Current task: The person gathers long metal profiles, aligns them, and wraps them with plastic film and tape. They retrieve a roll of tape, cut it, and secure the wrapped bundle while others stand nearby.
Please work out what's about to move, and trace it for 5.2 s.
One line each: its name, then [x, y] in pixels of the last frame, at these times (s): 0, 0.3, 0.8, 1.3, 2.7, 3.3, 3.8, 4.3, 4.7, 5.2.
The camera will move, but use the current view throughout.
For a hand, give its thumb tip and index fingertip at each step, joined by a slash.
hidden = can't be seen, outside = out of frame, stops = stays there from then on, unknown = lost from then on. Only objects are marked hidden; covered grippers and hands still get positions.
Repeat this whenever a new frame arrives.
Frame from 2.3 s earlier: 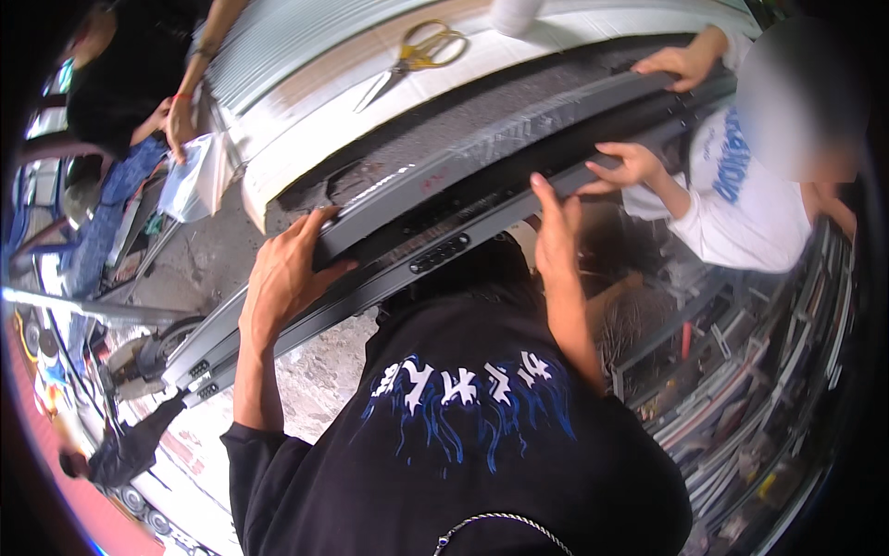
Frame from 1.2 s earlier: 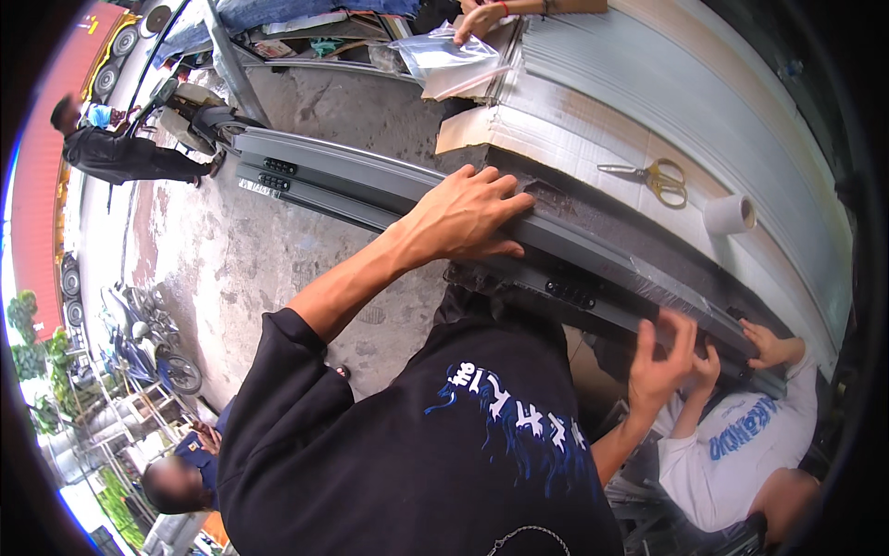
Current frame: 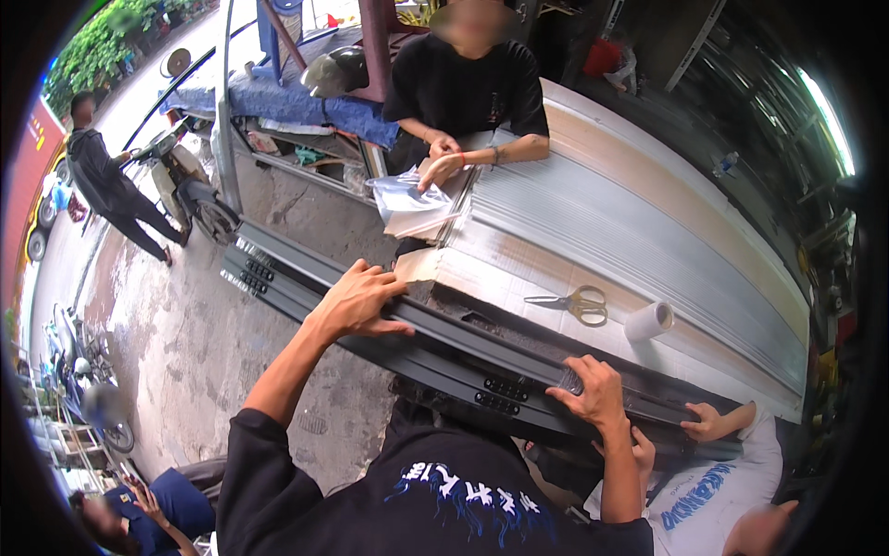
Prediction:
bundle of long dark grey metal profiles: [506, 374] [504, 382] [501, 381] [504, 381] [525, 387] [527, 384] [509, 385] [502, 391] [494, 378] [523, 394]
left hand: [410, 333]/[400, 296] [397, 327]/[381, 287] [393, 325]/[372, 288] [386, 330]/[370, 293] [333, 337]/[379, 284] [333, 336]/[380, 284] [335, 341]/[382, 291] [327, 345]/[380, 290] [328, 349]/[378, 287] [354, 366]/[389, 277]
right hand: [548, 393]/[569, 364] [558, 396]/[575, 368] [553, 400]/[570, 370] [549, 401]/[565, 370] [441, 386]/[449, 318] [441, 387]/[450, 321] [442, 390]/[450, 325] [418, 383]/[453, 323] [467, 374]/[527, 353] [634, 320]/[658, 313]

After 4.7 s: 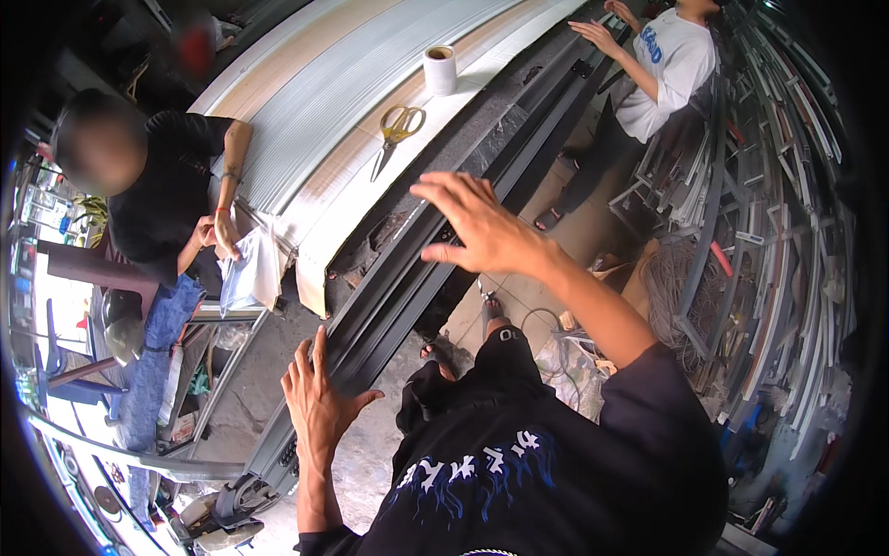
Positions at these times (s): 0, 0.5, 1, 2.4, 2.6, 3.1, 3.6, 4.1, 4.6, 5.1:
bundle of long dark grey metal profiles: [438, 229] [461, 202] [461, 202] [459, 224] [456, 224] [458, 205] [466, 211] [442, 245] [429, 256] [403, 283]
roll of clear plastic film: [440, 69] [436, 70] [451, 105] [494, 383] [460, 398] [418, 396] [399, 406] [383, 433] [409, 438] [344, 462]
left hand: [376, 399]/[318, 329] [396, 375]/[306, 313] [441, 149]/[392, 128] [342, 423]/[309, 364] [356, 425]/[306, 367] [285, 406]/[303, 350] [302, 395]/[318, 348] [280, 435]/[296, 382] [257, 440]/[286, 392] [263, 452]/[295, 432]
right hand: [426, 257]/[419, 189] [432, 86]/[435, 62] [491, 121]/[479, 95] [550, 377]/[460, 354] [490, 396]/[431, 370] [454, 412]/[420, 369] [421, 432]/[391, 384] [404, 455]/[372, 411] [396, 465]/[435, 410] [351, 480]/[351, 466]

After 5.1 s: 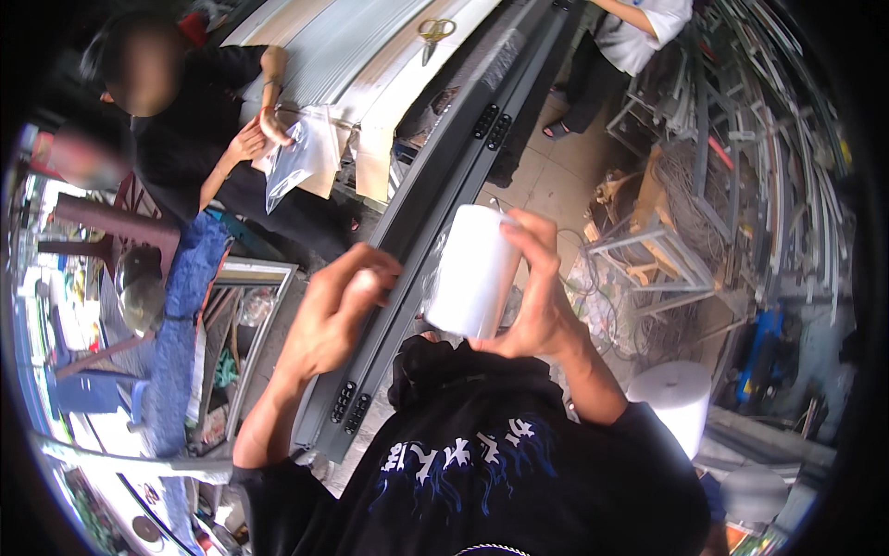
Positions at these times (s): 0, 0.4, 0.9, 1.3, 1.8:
roll of clear plastic film: [472, 272] [493, 303] [540, 275] [529, 272] [514, 257]
left hand: [368, 271]/[392, 276] [443, 280]/[433, 297] [427, 236]/[422, 248] [332, 157]/[328, 191] [411, 193]/[408, 206]
right hand: [465, 332]/[505, 227] [489, 359]/[500, 258] [542, 330]/[552, 230] [542, 318]/[524, 223] [512, 292]/[525, 218]

